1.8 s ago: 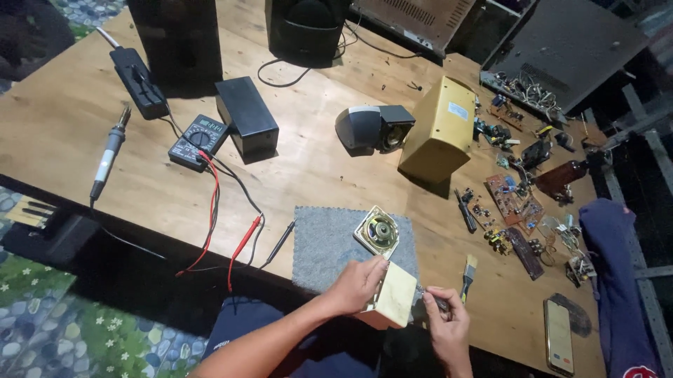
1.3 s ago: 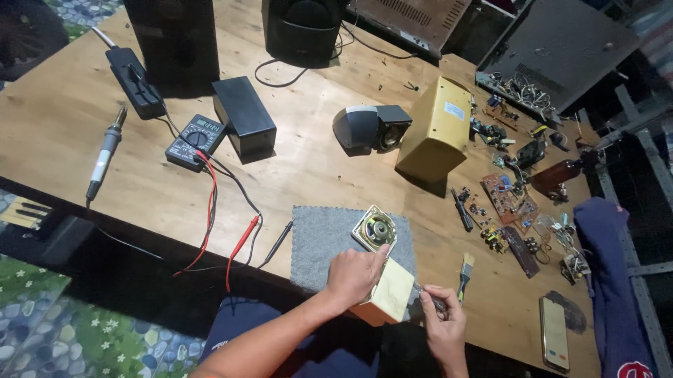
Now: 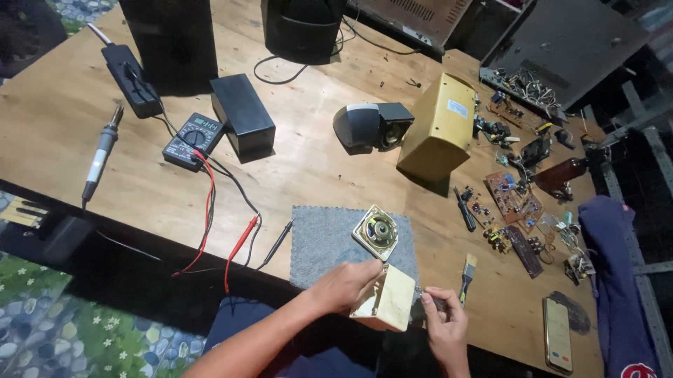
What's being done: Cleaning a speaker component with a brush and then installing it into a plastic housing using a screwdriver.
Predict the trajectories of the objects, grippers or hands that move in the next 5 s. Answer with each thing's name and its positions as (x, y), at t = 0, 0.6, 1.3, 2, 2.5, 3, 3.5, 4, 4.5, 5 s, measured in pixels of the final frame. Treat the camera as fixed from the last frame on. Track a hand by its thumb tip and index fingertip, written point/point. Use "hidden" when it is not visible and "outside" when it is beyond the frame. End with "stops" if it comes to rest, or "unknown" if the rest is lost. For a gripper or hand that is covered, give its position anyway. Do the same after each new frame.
small cream plastic speaker housing: (387, 298) (387, 291) (387, 296) (391, 299) (391, 311) (401, 314) (365, 282) stops
clear-handled screwdriver: (428, 297) (429, 293) (428, 296) (429, 298) (431, 306) (446, 304) (439, 296) (434, 290) (436, 288) (392, 286)
left hand: (380, 279)/(371, 280) (367, 247)/(369, 263) (319, 241)/(312, 249) (365, 274)/(366, 253) (378, 298)/(391, 270) (387, 291)/(399, 282) (339, 265)/(344, 263) (342, 263)/(345, 265) (347, 266)/(343, 269) (361, 256)/(347, 259)
right hand: (425, 298)/(425, 294) (427, 293)/(425, 289) (428, 294)/(428, 288) (430, 297)/(428, 292) (433, 306)/(433, 299) (455, 299)/(444, 297) (452, 294)/(451, 298) (445, 288)/(446, 290) (450, 287)/(451, 289) (345, 313)/(395, 263)

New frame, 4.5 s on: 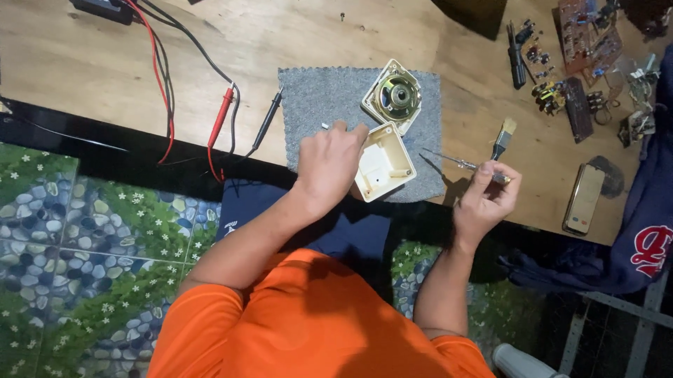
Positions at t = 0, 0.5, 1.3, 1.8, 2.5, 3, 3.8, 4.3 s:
small cream plastic speaker housing: (382, 162) (384, 163) (448, 180) (484, 175) (437, 175) (436, 176) (483, 180) (481, 203)
clear-handled screwdriver: (469, 166) (417, 172) (485, 199) (451, 215) (473, 201) (489, 203) (515, 206) (481, 195)
left hand: (359, 145)/(354, 148) (377, 133)/(359, 137) (326, 143)/(318, 141) (325, 159)/(323, 161) (329, 170)/(322, 155) (330, 176)/(331, 167) (356, 204)/(356, 168) (372, 222)/(372, 170)
right hand: (488, 165)/(487, 168) (358, 202)/(423, 144) (447, 223)/(485, 168) (525, 186)/(501, 151) (415, 206)/(479, 160) (416, 205)/(472, 160) (478, 217)/(519, 173) (528, 212)/(494, 170)

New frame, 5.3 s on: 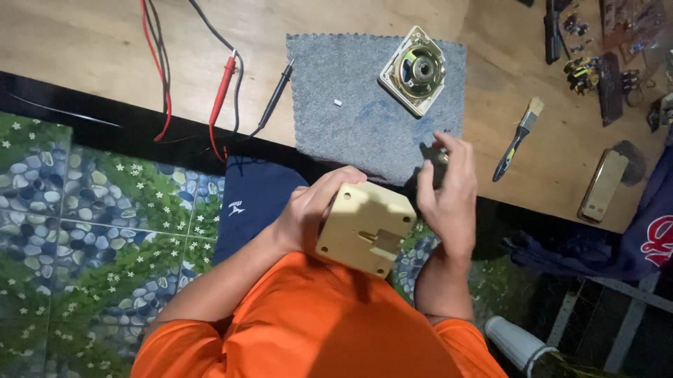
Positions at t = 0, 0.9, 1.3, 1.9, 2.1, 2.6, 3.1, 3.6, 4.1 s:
small cream plastic speaker housing: (364, 228) (370, 182) (413, 154) (441, 75) (440, 70) (474, 58) (473, 58) (432, 61) (438, 64)
clear-handled screwdriver: (441, 161) (421, 151) stops
left hand: (357, 212)/(361, 175) (373, 195)/(365, 140) (393, 199)/(401, 109) (364, 125)/(358, 78) (365, 116)/(358, 67) (391, 110)/(370, 43) (421, 127)/(382, 47) (406, 111)/(385, 38) (419, 133)/(405, 20)
right hand: (431, 162)/(437, 133) (372, 228)/(406, 151) (406, 201)/(467, 131) (435, 114)/(497, 58) (437, 109)/(495, 53) (478, 98)/(532, 51) (484, 96)/(523, 56) (418, 102)/(484, 43) (399, 115)/(477, 58)

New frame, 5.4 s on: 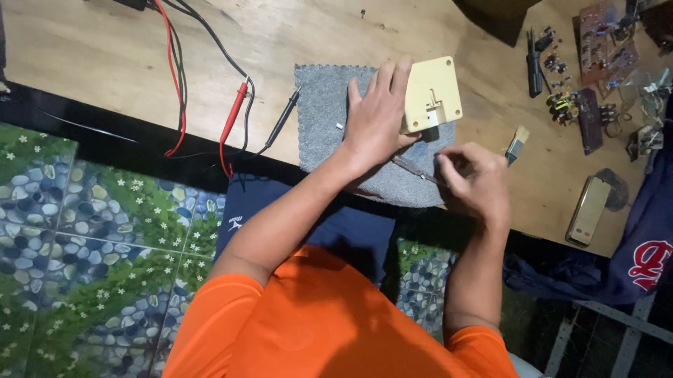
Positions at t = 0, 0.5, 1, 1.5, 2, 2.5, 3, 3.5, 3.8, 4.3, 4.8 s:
clear-handled screwdriver: (421, 173) (421, 173) (421, 173) (421, 173) (427, 170) (543, 64) (481, 51) (482, 48) (494, 43) (492, 52) (493, 54)
small dark screw: (440, 154) (458, 74) (452, 61) (450, 62) (450, 62) (450, 62) hidden hidden hidden hidden hidden
right hand: (442, 157)/(440, 155) (463, 78)/(461, 72) (457, 62)/(456, 58) (470, 90)/(466, 75) (413, 167)/(414, 154) (547, 62)/(588, 38) (478, 54)/(497, 24) (469, 45)/(514, 3) (469, 48)/outside (466, 48)/(506, 8) (465, 56)/(506, 4)

